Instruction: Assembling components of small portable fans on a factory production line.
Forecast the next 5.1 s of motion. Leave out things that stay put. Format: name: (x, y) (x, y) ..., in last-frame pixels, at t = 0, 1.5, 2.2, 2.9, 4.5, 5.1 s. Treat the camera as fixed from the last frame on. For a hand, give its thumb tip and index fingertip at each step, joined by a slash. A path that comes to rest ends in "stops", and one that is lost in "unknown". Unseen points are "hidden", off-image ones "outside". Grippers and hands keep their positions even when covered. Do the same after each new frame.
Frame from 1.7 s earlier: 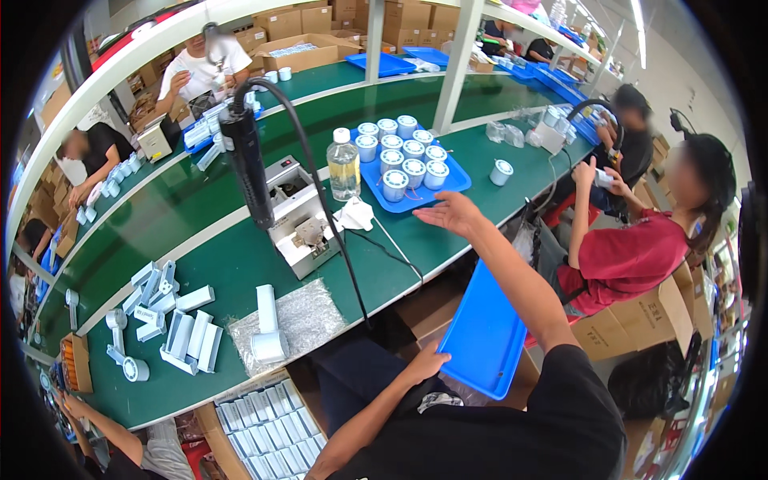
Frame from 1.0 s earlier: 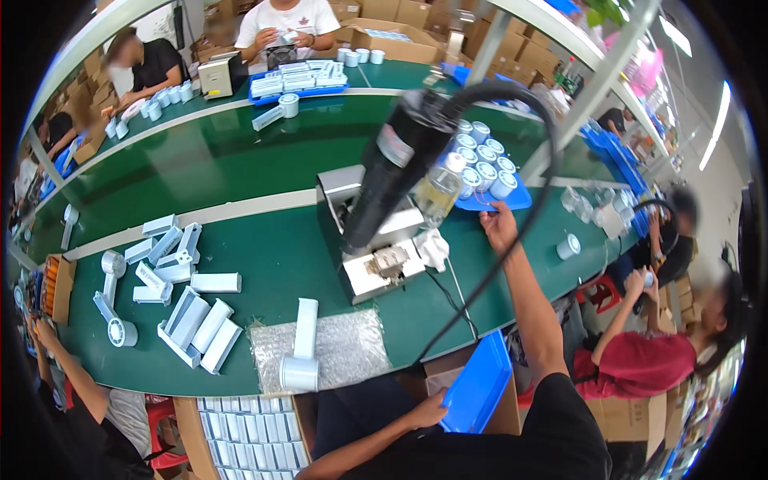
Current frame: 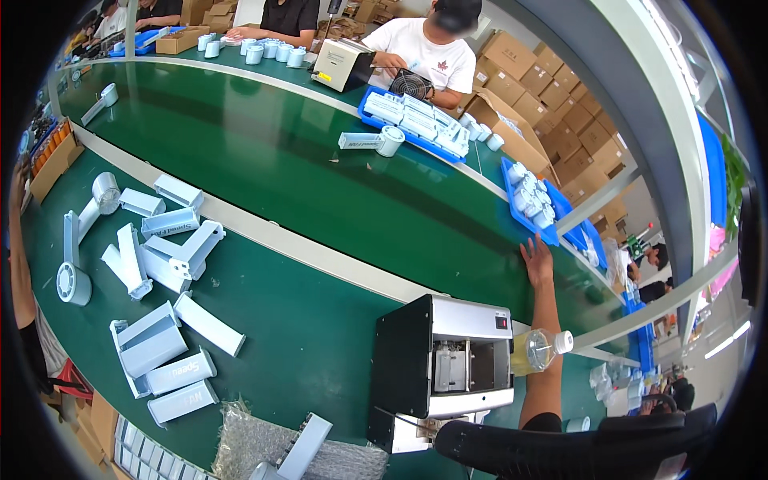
light blue cylindrical fan head: (578, 425) (578, 425) (578, 425) (549, 434) (529, 408) (529, 408)
light blue cylindrical fan head: hidden (574, 448) (574, 448) (542, 459) outside (444, 469)
left hand: (440, 453)/(451, 433) outside (322, 463)/(325, 461) (327, 468)/(330, 466) outside/(273, 456) (272, 475)/(289, 474)
right hand: (541, 240)/(538, 236) (537, 425)/(536, 421) (537, 420)/(524, 419) (551, 434)/(560, 422) outside (434, 478)/(471, 461)

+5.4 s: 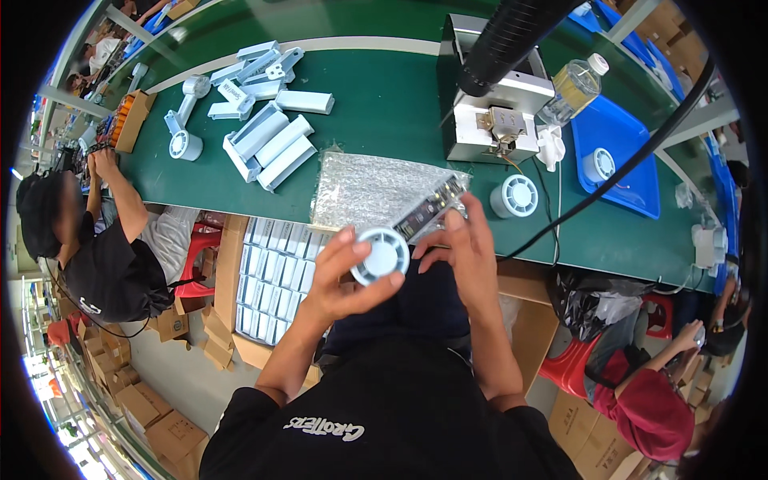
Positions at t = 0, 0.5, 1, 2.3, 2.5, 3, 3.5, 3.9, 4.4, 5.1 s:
light blue fan with exposed circuit board: (406, 233) (403, 225) (409, 240) (593, 265) hidden hidden (438, 242) (413, 237) (400, 213) (399, 214)
left hand: (386, 267)/(399, 283) (383, 259)/(345, 199) (396, 264)/(368, 190) (382, 226)/(378, 198) (383, 221)/(389, 205) (387, 228)/(398, 214) (347, 212)/(357, 191) (405, 245)/(389, 204) (394, 214)/(373, 184) (397, 215)/(374, 185)
right hand: (456, 211)/(453, 191) (451, 249)/(451, 208) (442, 259)/(455, 225) (636, 299)/(634, 238) unknown

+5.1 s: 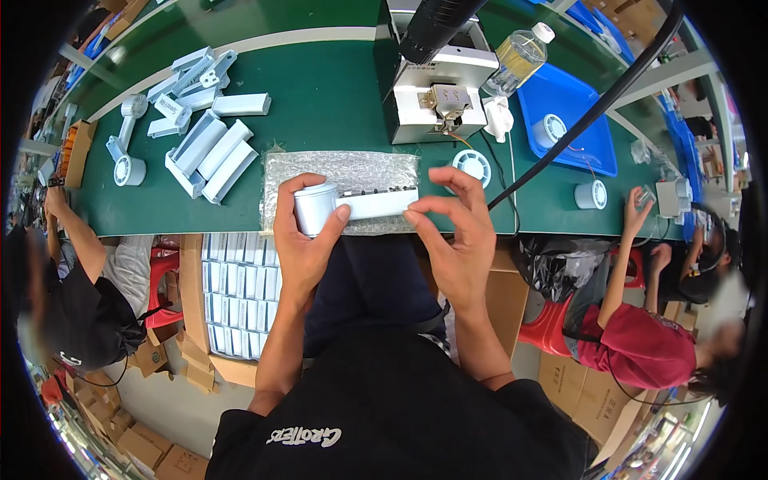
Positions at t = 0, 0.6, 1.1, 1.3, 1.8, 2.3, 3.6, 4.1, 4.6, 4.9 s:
light blue cylindrical fan head: (550, 131) (550, 131) (550, 131) (550, 131) (550, 131) (550, 131) (550, 131) (550, 131) (429, 298) (402, 288)
light blue fan with exposed circuit board: (350, 206) (351, 200) (683, 215) hidden hidden hidden hidden hidden hidden hidden
light blue fan handle shell: (230, 172) (230, 172) (230, 172) (230, 172) (230, 172) (230, 172) (251, 156) (256, 189) (326, 175) (336, 180)
left hand: (349, 208)/(321, 181) (349, 204)/(322, 178) (311, 214)/(315, 197) (327, 211)/(327, 199) (338, 214)/(339, 204) (334, 211)/(337, 209) (262, 177)/(245, 155) (248, 184)/(253, 174) (332, 178)/(336, 163) (340, 185)/(343, 165)
right hand: (415, 216)/(416, 207) (410, 196)/(419, 161) (703, 235)/(704, 189) unknown

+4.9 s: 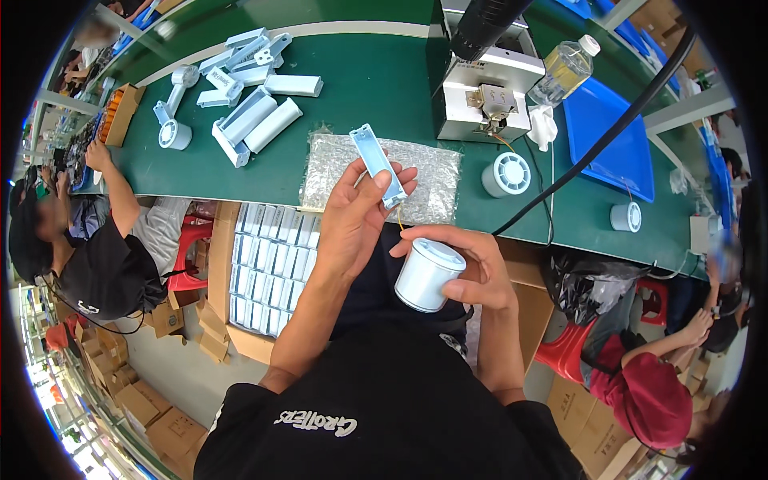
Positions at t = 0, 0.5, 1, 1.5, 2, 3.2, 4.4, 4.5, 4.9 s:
light blue cylindrical fan head: (428, 275) (426, 263) (419, 214) (414, 198) (407, 197) (406, 200) (424, 177) stops
light blue fan handle shell: (378, 166) (378, 168) (383, 143) (431, 172) (435, 181) (432, 180) (428, 144) (433, 144) (432, 139)
black electric screwdriver: (486, 26) (486, 26) (486, 26) (486, 26) (486, 26) (486, 26) (582, 32) (595, 40) (648, 99)
left hand: (381, 171)/(386, 153) (381, 174)/(386, 158) (400, 162)/(388, 133) (423, 193)/(411, 142) (424, 223)/(419, 163) (430, 217)/(424, 169) (434, 190)/(418, 144) (437, 188)/(420, 141) (438, 185)/(421, 137)
right hand: (448, 293)/(409, 231) (443, 285)/(409, 223) (412, 241)/(427, 190) (427, 220)/(444, 184) (428, 195)/(438, 162) (494, 54)/(548, 31) (640, 8)/(560, 28) (664, 35)/(570, 30) (711, 197)/(565, 55)

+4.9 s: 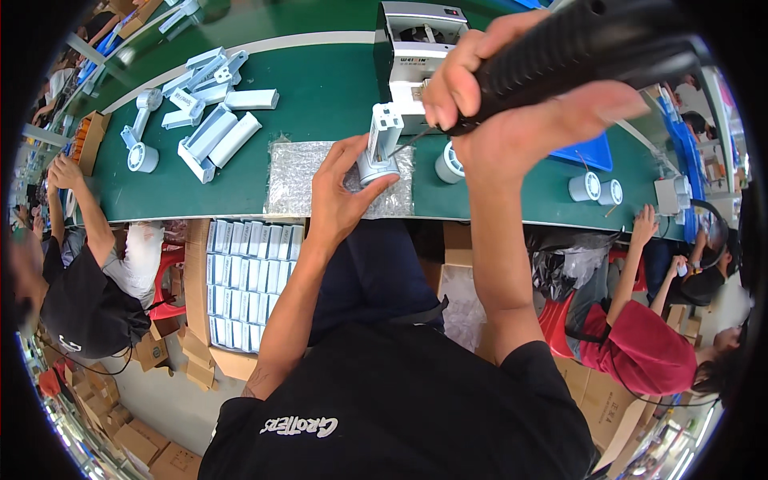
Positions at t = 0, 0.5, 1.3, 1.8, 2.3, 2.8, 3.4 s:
black electric screwdriver: (564, 58) (523, 35) (493, 35) (536, 21) (585, 47) (526, 39) (506, 40)
right hand: (651, 136)/(489, 38) (563, 72)/(428, 37) (539, 76)/(421, 47) (607, 19)/(514, 21) (654, 102)/(528, 39) (613, 85)/(453, 35) (573, 56)/(454, 49)

